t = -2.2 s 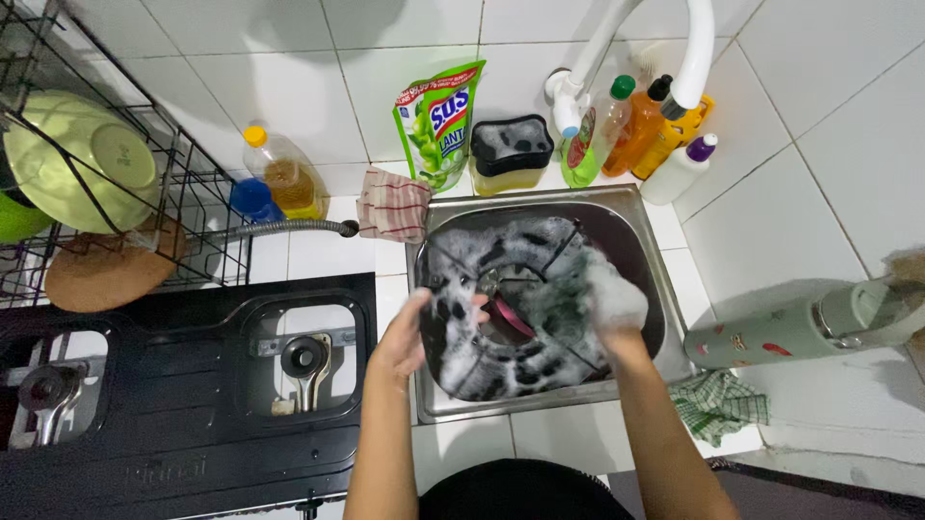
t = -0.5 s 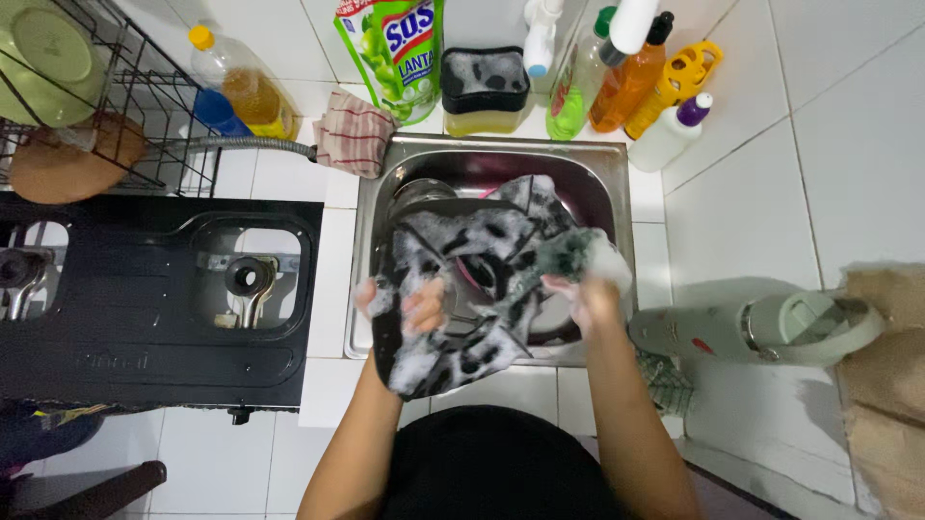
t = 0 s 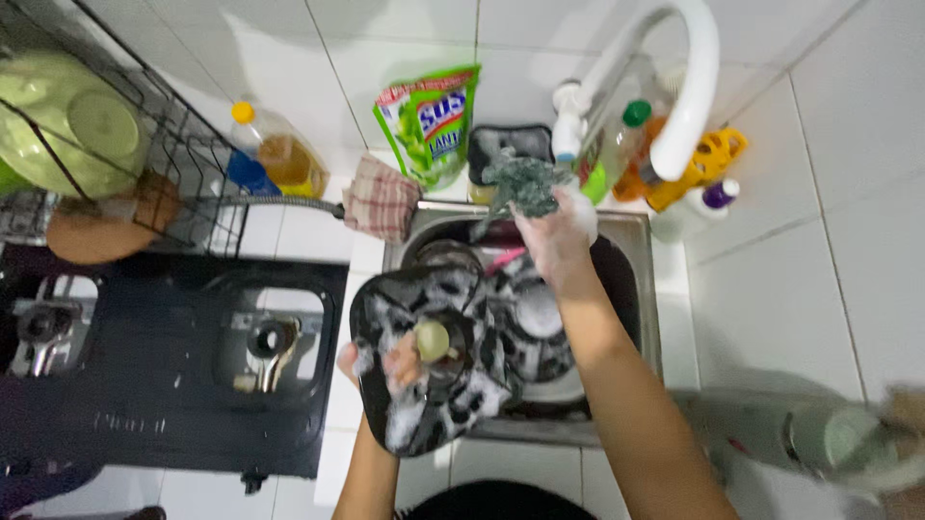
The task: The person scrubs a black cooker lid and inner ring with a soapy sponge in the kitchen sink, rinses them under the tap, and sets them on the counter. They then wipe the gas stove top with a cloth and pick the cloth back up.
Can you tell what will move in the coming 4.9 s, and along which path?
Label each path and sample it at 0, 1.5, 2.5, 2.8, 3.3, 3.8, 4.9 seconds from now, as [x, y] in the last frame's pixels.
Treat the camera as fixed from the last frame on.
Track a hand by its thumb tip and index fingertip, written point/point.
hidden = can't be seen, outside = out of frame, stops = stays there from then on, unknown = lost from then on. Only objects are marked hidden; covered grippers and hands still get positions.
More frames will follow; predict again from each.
black square burner grate: [434, 354] [503, 327] [498, 322] [498, 324] [499, 324] [500, 325] [547, 326]
green scouring pad: [526, 185] [516, 160] stops
left hand: [346, 352]/[402, 356] [425, 303]/[458, 317] [447, 296]/[477, 303] [445, 296]/[473, 304] [446, 295]/[475, 305] [451, 301]/[473, 310] [507, 303]/[531, 307]
right hand: [544, 189]/[521, 180] [538, 271]/[538, 271] [550, 174]/[563, 197] [543, 142]/[564, 154] [562, 142]/[576, 163] [525, 240]/[536, 253] [519, 259]/[519, 270]

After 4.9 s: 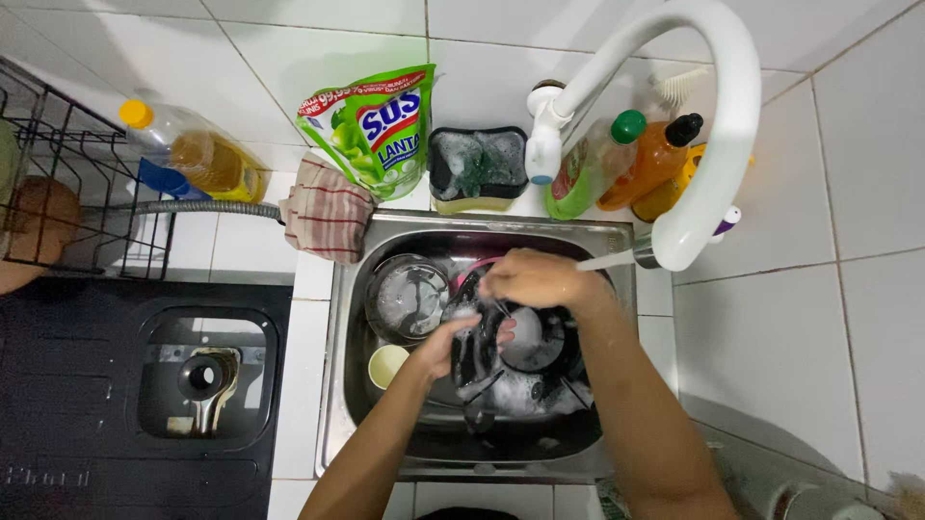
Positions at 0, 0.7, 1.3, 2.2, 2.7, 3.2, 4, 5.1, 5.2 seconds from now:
black square burner grate: [520, 339] [519, 330] [505, 331] [512, 322] [524, 325] [559, 310] [565, 314] [490, 300] [486, 303]
left hand: [477, 317]/[505, 317] [468, 302]/[497, 310] [494, 413]/[503, 342] [472, 345]/[467, 316] [460, 316]/[456, 328] [544, 268]/[535, 248] [559, 278]/[573, 244] [455, 361]/[449, 379] [461, 368]/[459, 383]
right hand: [487, 277]/[489, 285] [506, 266]/[512, 283] [534, 286]/[561, 314] [580, 307]/[566, 300] [596, 293]/[580, 287] [623, 325]/[592, 309] [625, 328]/[584, 308] [516, 230]/[520, 244] [495, 238]/[505, 249]

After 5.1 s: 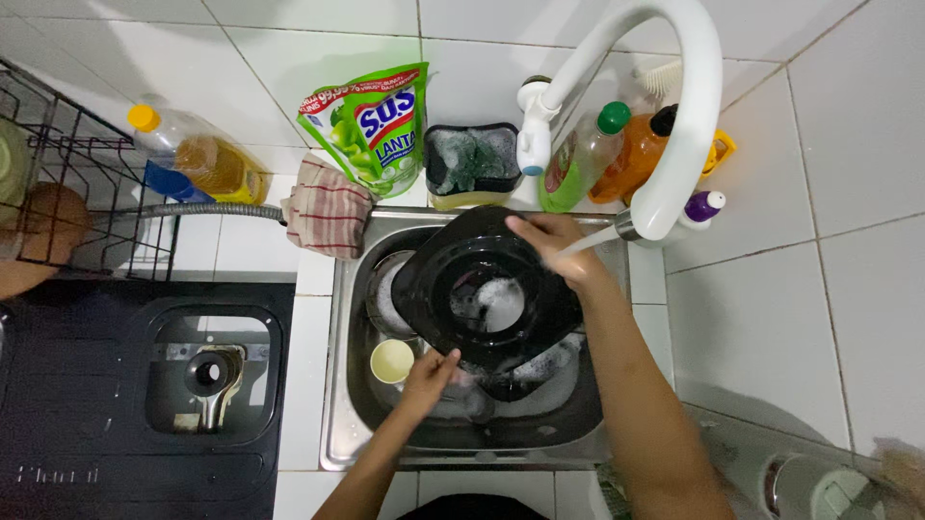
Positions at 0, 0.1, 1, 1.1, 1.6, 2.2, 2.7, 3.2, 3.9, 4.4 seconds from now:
black square burner grate: [487, 293] [483, 297] [472, 357] [479, 372] [458, 319] [475, 319] [515, 327] [538, 320] [566, 301] [576, 302]
left hand: [455, 356]/[449, 373] [461, 363]/[459, 378] [397, 355]/[443, 349] [401, 362]/[431, 360] [406, 356]/[411, 331] [430, 335]/[438, 333] [468, 319]/[467, 310] [508, 270]/[507, 263] [585, 244]/[586, 237] [623, 251]/[615, 246]
right hand: [510, 222]/[515, 236] [490, 230]/[500, 242] [491, 376]/[515, 349] [491, 413]/[515, 367] [540, 351]/[543, 309] [542, 276]/[525, 280] [583, 304]/[568, 296] [600, 317]/[581, 302] [595, 319]/[568, 302] [593, 314]/[570, 310]

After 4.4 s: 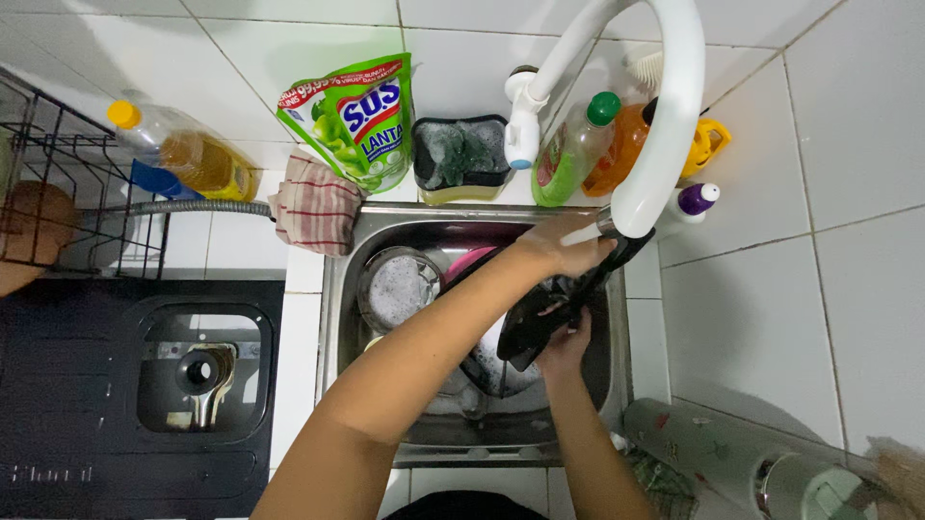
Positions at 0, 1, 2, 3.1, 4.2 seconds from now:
black square burner grate: [567, 296] [584, 273] [424, 335] [425, 322] [429, 311]
black square burner grate: [499, 354] [499, 354] [517, 332] [497, 345] [534, 368]
left hand: [612, 244]/[606, 239] [520, 300]/[509, 277] [383, 354]/[383, 362] [385, 347]/[403, 354] [391, 333]/[408, 341]
right hand: [585, 308]/[562, 304] [668, 271]/[635, 238] [537, 296]/[566, 275] [550, 322]/[552, 312] [614, 323]/[626, 333]

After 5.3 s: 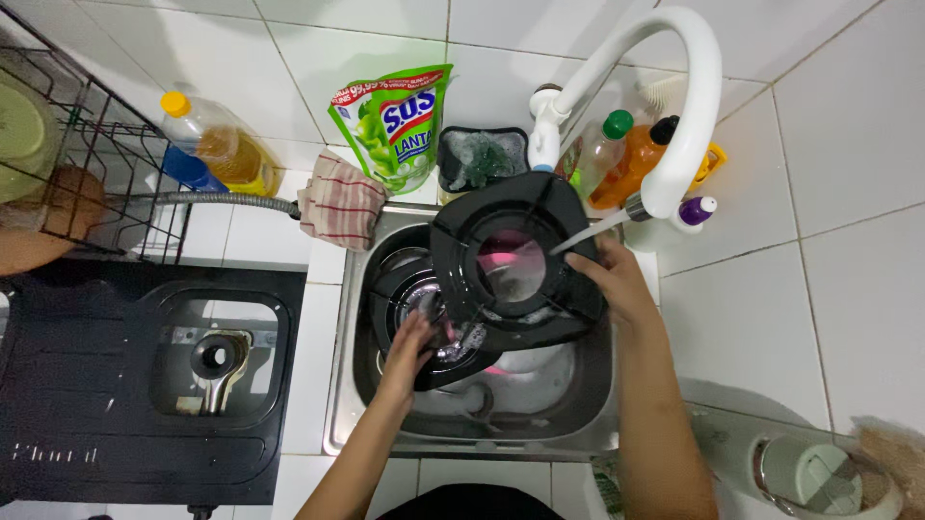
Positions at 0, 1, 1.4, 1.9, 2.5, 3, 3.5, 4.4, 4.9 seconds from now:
black square burner grate: [516, 263] [511, 327] [524, 336] [532, 322] [519, 306] [509, 298] [480, 298] [460, 323] [476, 349]
left hand: [421, 328]/[417, 313] [449, 311]/[492, 314] [452, 302]/[498, 317] [449, 287]/[501, 297] [442, 279]/[494, 291] [430, 279]/[481, 281] [407, 292]/[456, 292] [387, 315]/[438, 319] [411, 331]/[453, 327]
right hand: [568, 259]/[569, 243] [546, 221]/[541, 242] [528, 227]/[521, 249] [519, 219]/[510, 239] [497, 240]/[498, 259] [452, 279]/[457, 299] [469, 279]/[484, 292] [527, 267]/[537, 279] [516, 252]/[514, 254]

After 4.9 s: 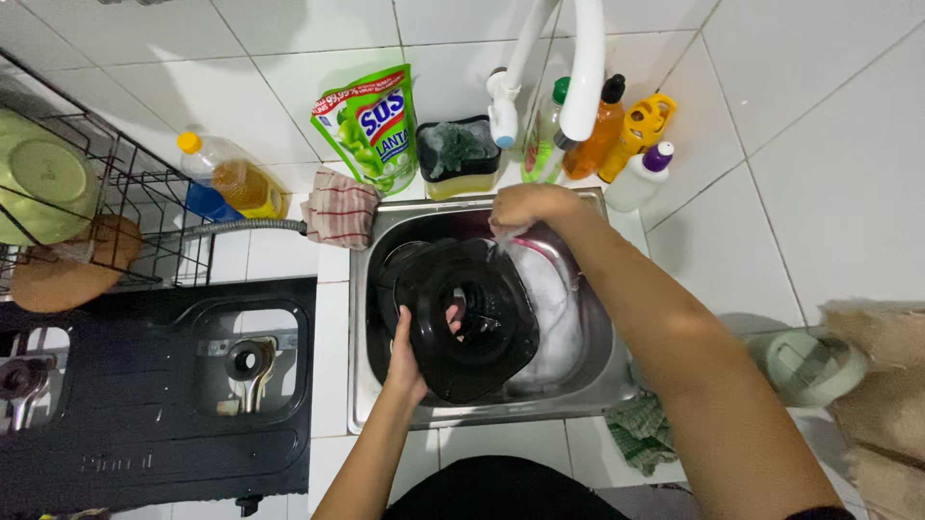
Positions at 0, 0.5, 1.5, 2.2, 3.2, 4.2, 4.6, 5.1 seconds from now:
black square burner grate: [465, 318] [491, 318] [479, 300] [540, 277] [514, 293] [514, 289] [543, 284] [551, 283]
left hand: [401, 306]/[443, 302] [416, 302]/[463, 300] [424, 280]/[425, 298] [459, 266]/[481, 272] [434, 289]/[459, 286] [463, 276]/[464, 272] [495, 267]/[493, 262] [500, 271]/[502, 270]
right hand: [497, 231]/[497, 234] [486, 236]/[496, 235] [549, 263]/[526, 272] [618, 241]/[603, 276] [614, 295]/[592, 283] [563, 277]/[563, 278] [598, 283]/[596, 281] [607, 290]/[602, 286]

